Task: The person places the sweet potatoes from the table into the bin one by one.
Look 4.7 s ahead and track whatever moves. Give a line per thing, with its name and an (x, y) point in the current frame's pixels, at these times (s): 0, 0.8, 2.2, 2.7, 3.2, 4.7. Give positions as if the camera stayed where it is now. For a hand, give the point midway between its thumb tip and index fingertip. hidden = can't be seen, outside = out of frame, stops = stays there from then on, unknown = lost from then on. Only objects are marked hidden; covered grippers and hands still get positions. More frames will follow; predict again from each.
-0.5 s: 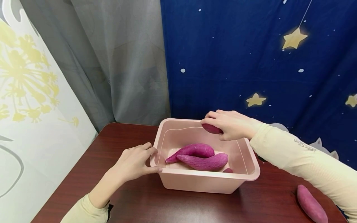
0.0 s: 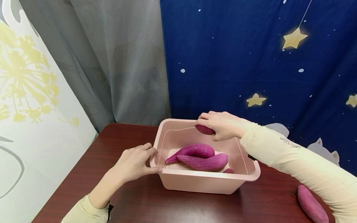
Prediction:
short dark red sweet potato: (207, 129) (198, 135) (194, 151) (195, 153) (196, 153) (198, 152)
right hand: (200, 131) (189, 139) (186, 152) (188, 157) (188, 157) (196, 139)

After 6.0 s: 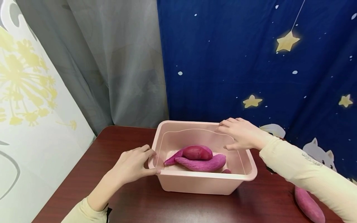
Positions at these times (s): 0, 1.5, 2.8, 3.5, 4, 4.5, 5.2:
right hand: (217, 139) (250, 145) (273, 170) (282, 184) (290, 191) (293, 195) (293, 198)

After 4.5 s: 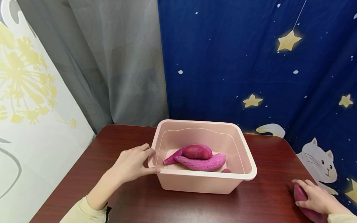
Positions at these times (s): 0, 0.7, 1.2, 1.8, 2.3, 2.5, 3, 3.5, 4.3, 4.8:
long pinkish-purple sweet potato: (308, 204) (307, 203) (304, 200) (296, 183) (293, 172) (292, 168) (290, 162) (290, 157) (286, 147) (280, 139)
right hand: (292, 194) (292, 198) (290, 195) (283, 180) (281, 169) (280, 166) (279, 161) (280, 157) (276, 147) (272, 139)

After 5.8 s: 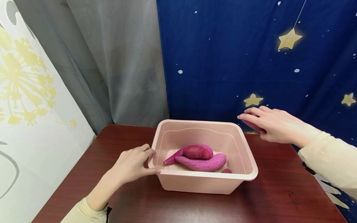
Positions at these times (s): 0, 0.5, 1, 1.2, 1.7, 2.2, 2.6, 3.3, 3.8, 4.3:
long pinkish-purple sweet potato: (256, 124) (239, 121) (221, 123) (216, 125) (206, 129) (198, 136) (193, 144) (192, 154) (192, 158) (193, 157)
right hand: (248, 125) (230, 122) (213, 124) (208, 125) (198, 128) (187, 138) (185, 147) (183, 156) (185, 160) (185, 161)

